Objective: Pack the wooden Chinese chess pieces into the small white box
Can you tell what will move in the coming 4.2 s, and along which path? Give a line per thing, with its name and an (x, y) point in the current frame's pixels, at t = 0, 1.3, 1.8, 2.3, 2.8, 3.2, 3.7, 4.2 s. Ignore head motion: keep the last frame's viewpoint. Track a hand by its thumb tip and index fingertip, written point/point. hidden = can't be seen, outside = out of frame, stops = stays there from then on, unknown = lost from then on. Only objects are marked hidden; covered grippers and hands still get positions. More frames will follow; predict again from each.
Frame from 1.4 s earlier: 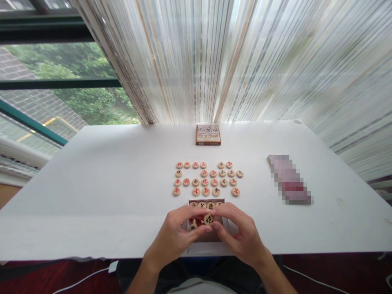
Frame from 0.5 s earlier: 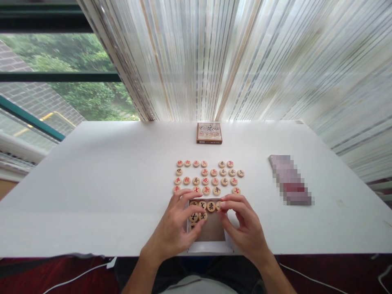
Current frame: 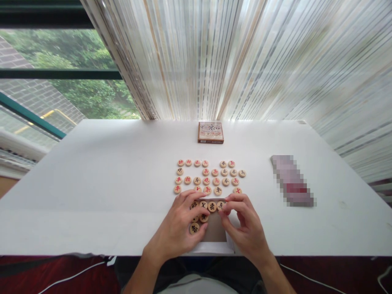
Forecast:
round wooden chess piece with black cannon character: hidden (219, 207) (216, 209) (213, 210) (214, 218) (207, 213) (204, 213) (206, 216)
left hand: (203, 223)/(209, 216) (202, 220)/(206, 213) (202, 216)/(206, 210) (210, 219)/(214, 212) (214, 222)/(219, 214) (206, 218)/(208, 208) (205, 217)/(205, 208) (208, 222)/(208, 211)
right hand: (224, 212)/(223, 210) (221, 214)/(215, 202) (221, 217)/(214, 214) (223, 216)/(217, 211) (219, 219)/(219, 216) (229, 207)/(225, 204) (217, 213)/(215, 217) (216, 212)/(216, 221)

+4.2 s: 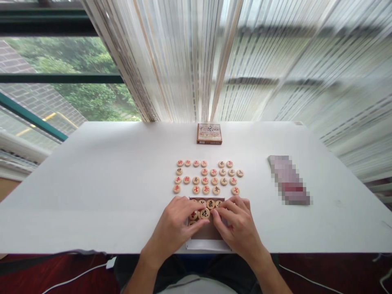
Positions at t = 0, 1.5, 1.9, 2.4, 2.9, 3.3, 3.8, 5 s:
round wooden chess piece with black cannon character: (205, 214) (211, 215) (210, 215) (211, 216) (213, 216) (214, 216) (211, 216) (211, 215)
left hand: (206, 220)/(206, 209) (213, 219)/(218, 210) (211, 218)/(219, 209) (210, 219)/(214, 212) (210, 218)/(213, 213) (193, 210)/(196, 204) (189, 212)/(194, 209) (191, 225)/(195, 211)
right hand: (215, 210)/(214, 219) (218, 213)/(216, 212) (218, 214)/(217, 213) (222, 208)/(220, 211) (224, 204)/(221, 207) (219, 219)/(218, 220) (214, 219)/(211, 219) (215, 221)/(210, 217)

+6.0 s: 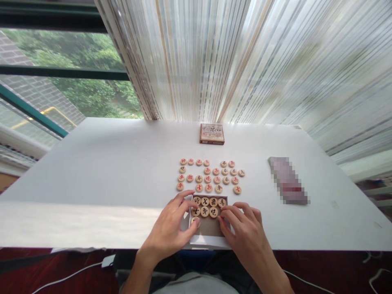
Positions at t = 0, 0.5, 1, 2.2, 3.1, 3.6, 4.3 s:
round wooden chess piece with black cannon character: (183, 170) (183, 170) (183, 170) (172, 172) (164, 187) (186, 197) (213, 209)
left hand: (194, 219)/(197, 210) (190, 208)/(193, 203) (171, 184)/(186, 171) (171, 177)/(175, 169) (166, 189)/(169, 183) (189, 203)/(191, 193) (211, 216)/(220, 200)
right hand: (223, 214)/(220, 218) (224, 217)/(222, 219) (239, 206)/(237, 208) (238, 204)/(236, 206) (239, 205)/(237, 206) (238, 206)/(235, 209) (218, 212)/(217, 205)

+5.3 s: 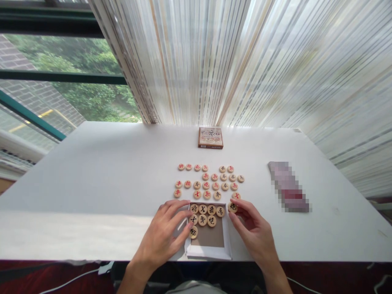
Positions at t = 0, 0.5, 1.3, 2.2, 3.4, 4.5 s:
round wooden chess piece with black cannon character: (233, 207) (233, 210) (234, 213) (234, 204) (212, 224) (207, 222)
left hand: (187, 221)/(193, 215) (188, 223)/(192, 215) (188, 223)/(192, 216) (188, 223)/(192, 215) (207, 228)/(211, 220) (202, 224)/(204, 218)
right hand: (232, 214)/(232, 201) (233, 216)/(232, 204) (232, 219)/(232, 207) (238, 213)/(234, 199) (213, 232)/(209, 217) (218, 232)/(213, 221)

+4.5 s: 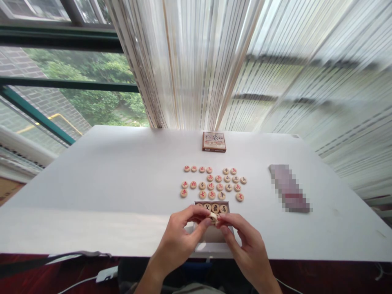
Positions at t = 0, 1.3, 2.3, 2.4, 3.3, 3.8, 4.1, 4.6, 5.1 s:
round wooden chess piece with black cannon character: (213, 219) hidden hidden hidden (208, 227) stops
left hand: (209, 220)/(211, 215) (200, 234)/(204, 228) (200, 229)/(204, 221) (199, 227)/(203, 221) (197, 225)/(202, 223) (197, 225)/(201, 224) (198, 224)/(201, 224) (199, 225)/(204, 220) (199, 225)/(206, 220)
right hand: (224, 228)/(219, 218) (218, 228)/(214, 225) (221, 225)/(215, 219) (221, 224)/(217, 220) (212, 226)/(207, 225) (212, 228)/(211, 234) (213, 230)/(213, 235) (215, 229)/(213, 229) (225, 224)/(218, 221)

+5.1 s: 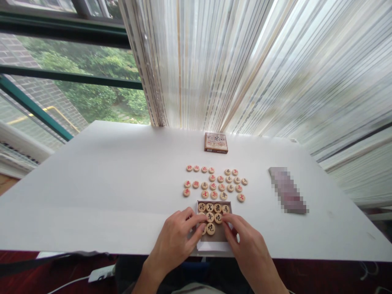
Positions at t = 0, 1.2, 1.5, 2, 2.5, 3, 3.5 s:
round wooden chess piece with black horse character: (244, 181) (244, 181) (244, 181) (244, 181) (245, 181) (250, 193) (232, 208)
left hand: (202, 224)/(208, 219) (199, 222)/(203, 213) (194, 218)/(198, 214) (192, 217)/(196, 216) (192, 217)/(195, 216) (193, 219)/(197, 217) (197, 222)/(200, 219)
right hand: (227, 224)/(220, 221) (245, 210)/(241, 200) (257, 194)/(249, 183) (254, 192)/(246, 175) (255, 193)/(243, 179) (249, 192)/(248, 190) (235, 215)/(231, 202)

